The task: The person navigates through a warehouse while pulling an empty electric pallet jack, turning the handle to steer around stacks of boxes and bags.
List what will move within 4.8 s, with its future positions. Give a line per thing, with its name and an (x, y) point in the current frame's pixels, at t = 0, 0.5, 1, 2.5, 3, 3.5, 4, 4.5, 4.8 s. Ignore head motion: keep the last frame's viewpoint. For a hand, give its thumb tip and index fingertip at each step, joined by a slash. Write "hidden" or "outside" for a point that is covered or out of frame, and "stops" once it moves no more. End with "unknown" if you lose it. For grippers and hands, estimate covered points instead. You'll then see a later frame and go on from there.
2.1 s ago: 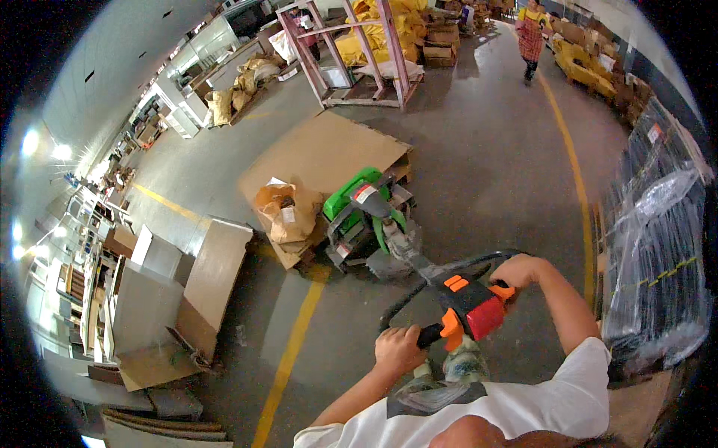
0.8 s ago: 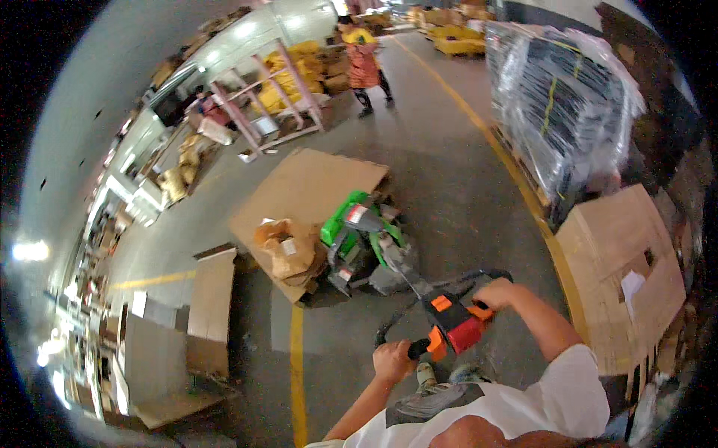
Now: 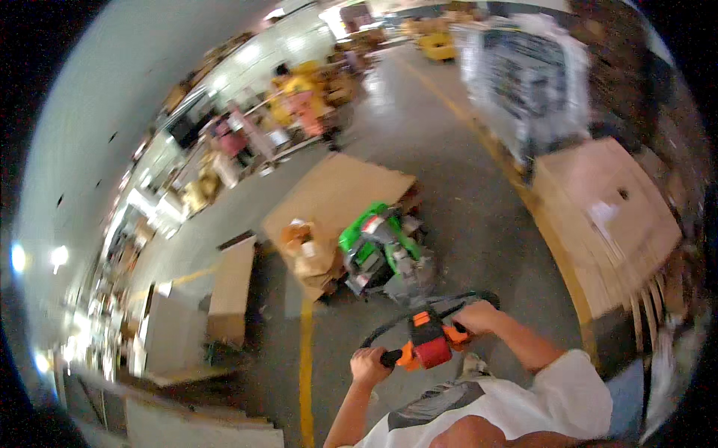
green electric pallet jack with cardboard-topped pallet: (378, 244) (424, 318) (434, 376) outside outside outside outside (302, 353) (293, 304)
left hand: (391, 366)/(386, 360) (394, 427)/(387, 422) outside outside outside outside outside (318, 442)/(314, 433) (267, 391)/(265, 383)
right hand: (469, 335)/(462, 330) (473, 422)/(470, 414) outside outside outside outside outside (356, 430)/(375, 416) (294, 388)/(321, 389)

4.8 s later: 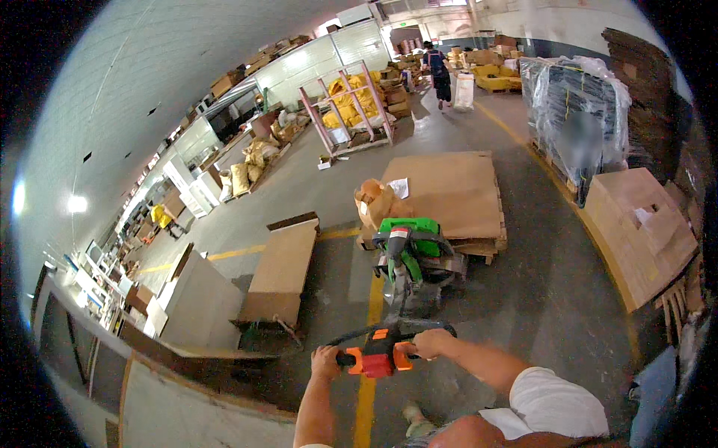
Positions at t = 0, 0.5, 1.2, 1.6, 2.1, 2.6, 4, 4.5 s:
green electric pallet jack with cardboard-topped pallet: (409, 249) (396, 198) (406, 149) (415, 129) (429, 119) (442, 103) (469, 84) (472, 79)
left hand: (342, 363)/(342, 352) (354, 287)/(353, 280) (377, 203)/(376, 199) (391, 173)/(390, 171) (370, 151)/(371, 148) (404, 129)/(404, 126) (465, 103)/(465, 101) (456, 97)/(457, 95)
right hand: (401, 350)/(427, 354) (402, 264)/(422, 276) (417, 187)/(431, 193) (422, 158)/(435, 164) (391, 138)/(400, 150) (424, 123)/(430, 131) (485, 99)/(489, 101) (475, 93)/(481, 95)

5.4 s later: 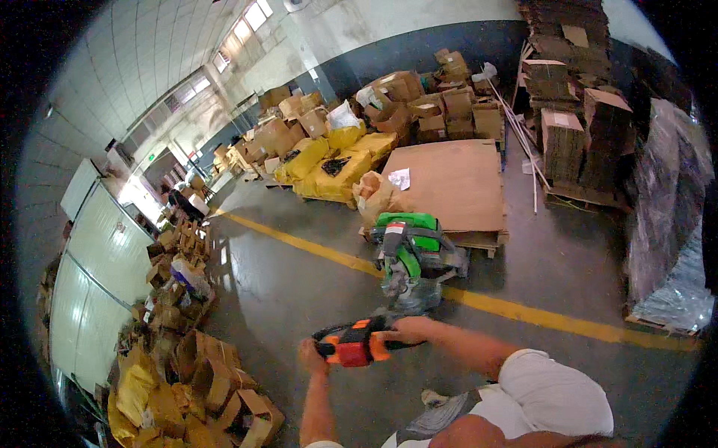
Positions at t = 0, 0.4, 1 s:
green electric pallet jack with cardboard-topped pallet: (408, 244) (392, 227) (384, 211)
left hand: (320, 347)/(316, 343) (346, 319)/(343, 310) (329, 317)/(323, 302)
right hand: (379, 335)/(401, 338) (395, 286)/(400, 284) (391, 281)/(380, 280)

